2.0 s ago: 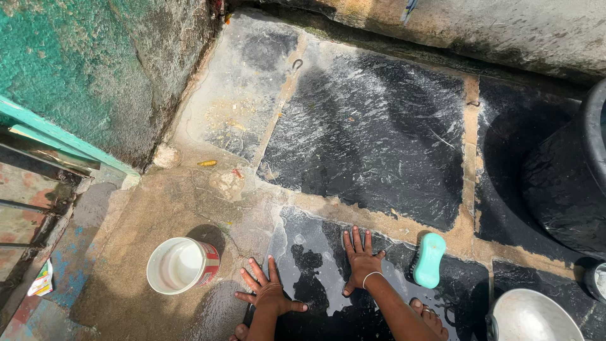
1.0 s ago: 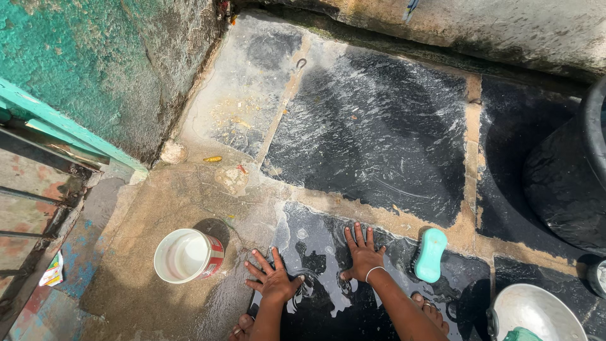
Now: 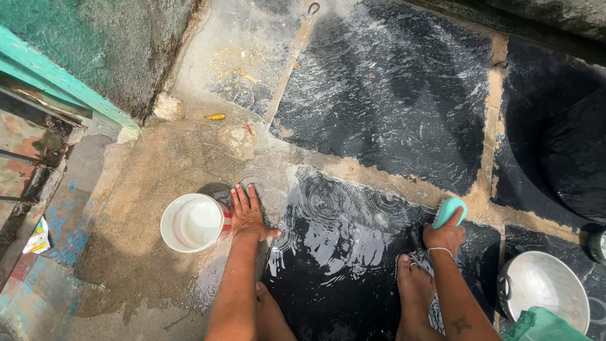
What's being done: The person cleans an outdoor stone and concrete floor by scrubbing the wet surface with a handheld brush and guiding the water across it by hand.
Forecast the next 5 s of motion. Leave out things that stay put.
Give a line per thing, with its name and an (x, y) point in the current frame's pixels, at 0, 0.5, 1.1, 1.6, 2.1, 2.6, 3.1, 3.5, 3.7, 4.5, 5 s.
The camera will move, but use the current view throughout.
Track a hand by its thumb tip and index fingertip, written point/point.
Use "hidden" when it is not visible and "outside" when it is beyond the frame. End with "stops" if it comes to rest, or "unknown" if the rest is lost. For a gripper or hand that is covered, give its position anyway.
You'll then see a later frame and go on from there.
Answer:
turquoise scrub brush: (449, 214) (302, 179) (278, 188) (316, 170) (319, 113) (271, 127) (304, 169) (281, 156) (310, 213) (284, 192) (278, 180)
right hand: (422, 223)/(462, 208) (309, 200)/(298, 178) (291, 207)/(276, 182) (313, 190)/(312, 165) (320, 131)/(314, 108) (281, 144)/(264, 123) (313, 184)/(296, 167) (295, 171)/(276, 154) (321, 220)/(296, 206) (294, 205)/(276, 188) (290, 195)/(269, 177)

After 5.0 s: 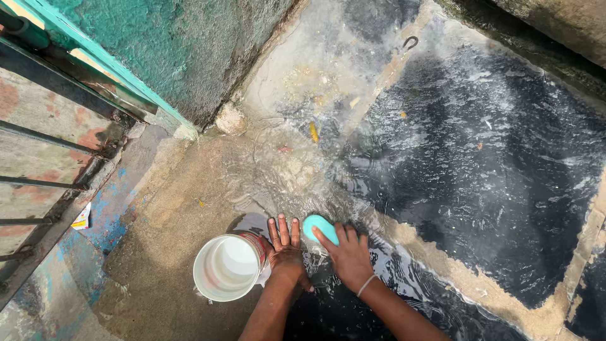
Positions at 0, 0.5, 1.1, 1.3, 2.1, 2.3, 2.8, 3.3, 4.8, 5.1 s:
turquoise scrub brush: (321, 230) (322, 160) (515, 307) (463, 282) (414, 266) (393, 255) (404, 265) outside outside (490, 301)
left hand: (309, 291)/(292, 219) (311, 292)/(293, 218) (310, 288)/(288, 215) (310, 287)/(288, 214) (312, 286)/(289, 214) (309, 288)/(289, 216) (313, 288)/(292, 215) (302, 276)/(284, 212) stops
right hand: (330, 250)/(313, 227) (330, 179)/(314, 153) (487, 311)/(508, 291) (443, 291)/(470, 273) (396, 277)/(416, 253) (383, 271)/(392, 246) (387, 278)/(408, 255) outside outside (472, 319)/(501, 304)

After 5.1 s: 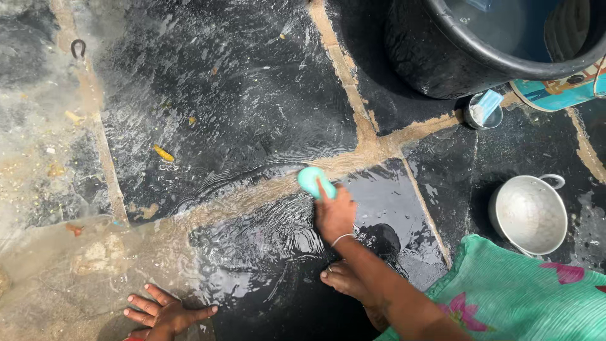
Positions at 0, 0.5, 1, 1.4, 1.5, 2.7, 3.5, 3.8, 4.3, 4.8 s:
turquoise scrub brush: (317, 184) (477, 142) (290, 173) (362, 154) (288, 184) (351, 180) (183, 229) (209, 291) (185, 275) (170, 255)
right hand: (321, 205)/(322, 179) (455, 146)/(485, 139) (296, 193)/(295, 168) (352, 172)/(366, 150) (291, 204)/(295, 179) (345, 199)/(351, 174) (206, 242)/(181, 230) (227, 302)/(199, 285) (204, 286)/(179, 266) (198, 271)/(170, 255)

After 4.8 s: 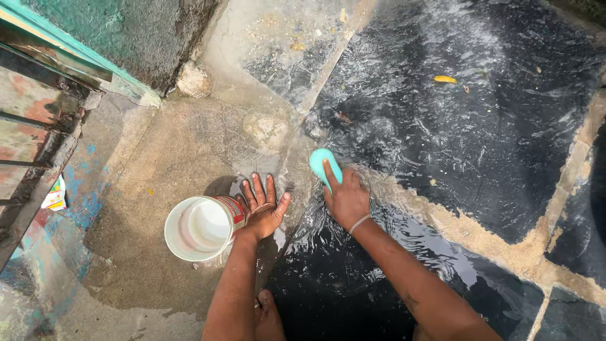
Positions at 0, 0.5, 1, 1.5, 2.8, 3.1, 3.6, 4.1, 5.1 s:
turquoise scrub brush: (326, 168) (322, 158) (342, 258) (285, 152) (296, 141) (174, 269) (184, 174) (226, 84) (121, 184)
left hand: (290, 197)/(268, 176) (291, 197)/(270, 175) (295, 221)/(280, 184) (201, 289)/(197, 242) (137, 290)/(119, 278) (184, 299)/(148, 240) (183, 297)/(152, 238) stops
right hand: (328, 197)/(328, 168) (329, 185)/(321, 160) (352, 274)/(336, 256) (290, 170)/(277, 146) (290, 165)/(287, 134) (196, 274)/(169, 255) (192, 192)/(184, 160) (220, 114)/(212, 75) (143, 195)/(120, 174)

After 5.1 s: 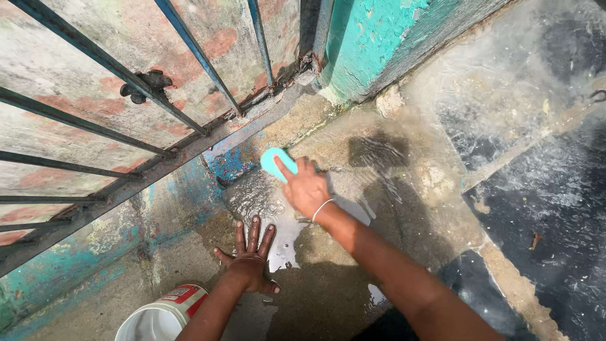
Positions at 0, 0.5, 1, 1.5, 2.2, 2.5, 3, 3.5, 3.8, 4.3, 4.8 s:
turquoise scrub brush: (279, 165) (242, 189) (260, 175) (341, 130) (299, 253) (249, 202) (268, 231) (362, 297) (300, 182) (359, 298) (421, 232)
left hand: (277, 294)/(272, 227) (278, 294)/(270, 229) (279, 290)/(271, 231) (280, 283)/(270, 222) (260, 276)/(239, 220) (260, 279)/(242, 220) (262, 279)/(239, 221) (265, 279)/(241, 219) (262, 280)/(239, 220) (249, 268)/(238, 217) (375, 233)/(353, 203)
right hand: (289, 185)/(284, 156) (263, 207)/(253, 173) (270, 194)/(271, 162) (325, 154)/(334, 126) (311, 267)/(293, 250) (265, 225)/(248, 199) (283, 246)/(262, 226) (364, 311)/(349, 283) (308, 203)/(297, 178) (364, 308)/(355, 281) (416, 248)/(425, 220)

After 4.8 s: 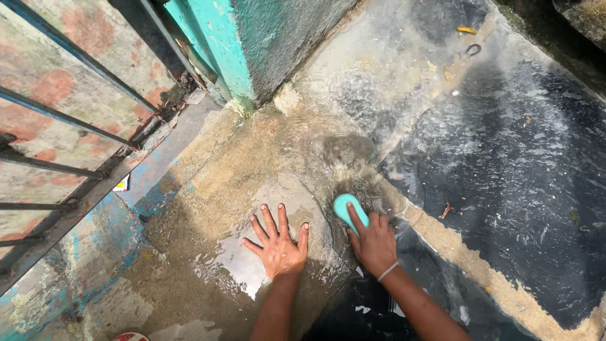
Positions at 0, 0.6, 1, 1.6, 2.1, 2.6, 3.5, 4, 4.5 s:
turquoise scrub brush: (351, 213) (326, 124) (355, 171) (363, 147) (321, 75) (380, 151) (364, 190) (321, 118) (327, 171)
right hand: (352, 230)/(352, 200) (329, 143)/(328, 113) (352, 186)/(354, 159) (358, 162)/(361, 132) (319, 94)/(323, 66) (378, 168)/(378, 139) (360, 204)/(359, 179) (321, 139)/(320, 111) (328, 187)/(323, 161)

